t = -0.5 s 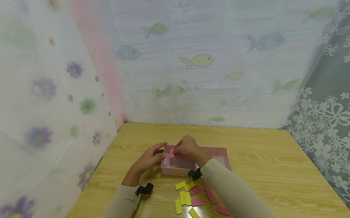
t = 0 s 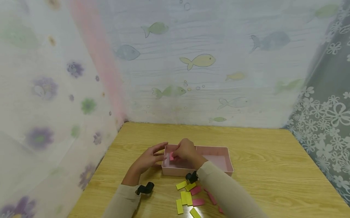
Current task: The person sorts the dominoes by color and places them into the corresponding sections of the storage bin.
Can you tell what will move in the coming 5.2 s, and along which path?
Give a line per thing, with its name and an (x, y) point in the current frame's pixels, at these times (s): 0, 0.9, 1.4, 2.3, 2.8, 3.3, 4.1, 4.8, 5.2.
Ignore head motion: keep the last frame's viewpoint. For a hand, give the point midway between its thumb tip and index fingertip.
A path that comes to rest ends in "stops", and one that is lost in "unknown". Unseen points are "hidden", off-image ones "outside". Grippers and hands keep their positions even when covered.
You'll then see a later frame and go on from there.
pink domino: (172, 156) (174, 168) (174, 169) (173, 170) (172, 169) (171, 173) stops
left hand: (165, 149) (168, 158) (168, 158) (168, 158) (168, 158) (167, 158) (170, 164) stops
right hand: (171, 156) (174, 167) (172, 156) (175, 158) (171, 155) (172, 155) (206, 162) (237, 182) (250, 190)

